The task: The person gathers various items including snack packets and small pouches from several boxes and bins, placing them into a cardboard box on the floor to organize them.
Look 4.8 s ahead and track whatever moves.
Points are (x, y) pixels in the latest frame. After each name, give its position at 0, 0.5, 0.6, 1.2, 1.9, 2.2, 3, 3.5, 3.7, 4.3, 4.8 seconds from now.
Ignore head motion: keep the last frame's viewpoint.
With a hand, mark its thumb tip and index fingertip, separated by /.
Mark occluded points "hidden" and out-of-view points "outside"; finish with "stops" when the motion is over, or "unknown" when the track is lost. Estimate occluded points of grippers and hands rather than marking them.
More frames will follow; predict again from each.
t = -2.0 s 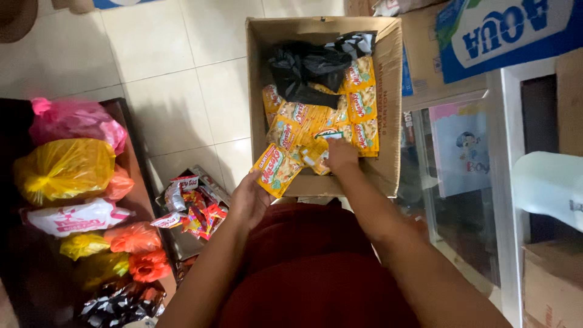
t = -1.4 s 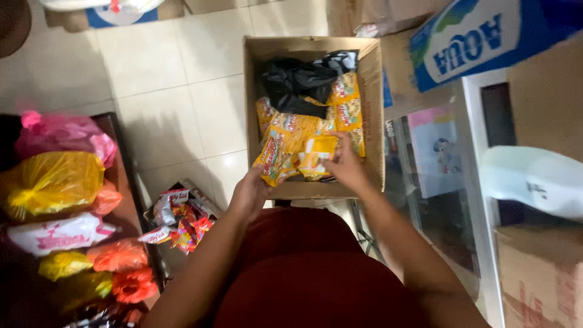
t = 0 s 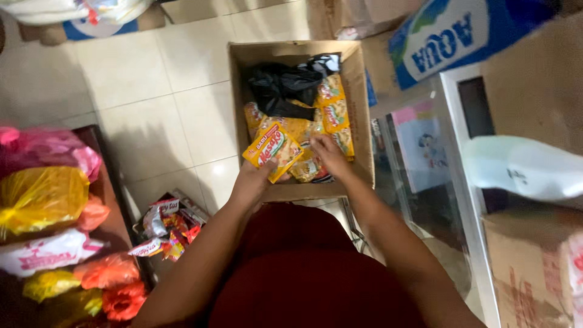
small stack of yellow Masako sachets: (273, 152) (249, 169) (249, 171) (291, 171) (255, 148) (232, 159) (224, 176) (226, 180) (228, 180) stops
folded strip of yellow Masako sachets: (284, 128) (284, 128) (284, 128) (284, 128) (284, 128) (284, 128) (284, 128) (280, 130) (280, 129) (275, 128) (322, 145)
left hand: (274, 159)/(274, 146) (251, 176)/(245, 163) (249, 176)/(244, 164) (278, 156)/(293, 160) (257, 156)/(255, 142) (235, 165)/(231, 153) (225, 180)/(219, 173) (227, 185)/(222, 177) (230, 185)/(228, 177) stops
right hand: (311, 145)/(310, 142) (309, 160)/(299, 147) (312, 161)/(302, 151) (328, 166)/(328, 169) (334, 147)/(331, 137) (325, 147)/(317, 135) (295, 138)/(304, 126) (289, 129)/(309, 127) (283, 125)/(310, 116) (277, 124)/(299, 108) (324, 146)/(322, 140)

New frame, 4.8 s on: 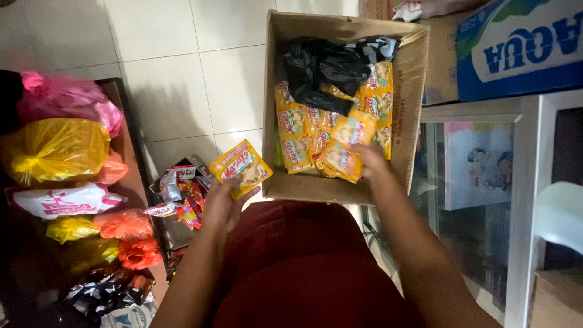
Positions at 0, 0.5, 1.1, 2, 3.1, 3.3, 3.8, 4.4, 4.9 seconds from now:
small stack of yellow Masako sachets: (240, 168) (283, 144) (320, 133) (332, 142) (357, 225) (344, 244) (321, 258) (338, 260) (341, 233)
folded strip of yellow Masako sachets: (347, 146) (385, 178) (388, 216) (402, 230) (464, 295) outside outside (393, 312) (386, 297)
short strip of yellow Masako sachets: (293, 138) (293, 138) (293, 138) (348, 162) (377, 240) (379, 261) (357, 224) hidden hidden
left hand: (238, 176)/(239, 163) (278, 155)/(278, 136) (318, 130)/(312, 133) (326, 144)/(339, 140) (346, 228)/(386, 218) (330, 243)/(376, 246) (316, 255)/(365, 244) (332, 244)/(361, 231) (346, 223)/(375, 222)
right hand: (348, 145)/(347, 138) (384, 182)/(377, 168) (385, 217)/(387, 201) (395, 221)/(397, 187) (463, 264)/(464, 207) outside/(520, 244) (386, 293)/(358, 276) (395, 261)/(366, 233) (394, 259)/(363, 200)

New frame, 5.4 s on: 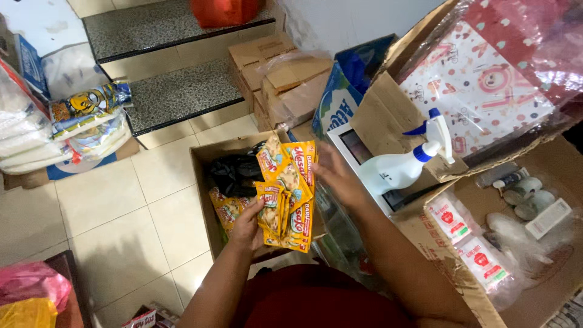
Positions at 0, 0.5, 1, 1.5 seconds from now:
right hand: (314, 164)/(320, 139) (304, 188)/(321, 161) (304, 193)/(314, 193) (312, 182)/(319, 170)

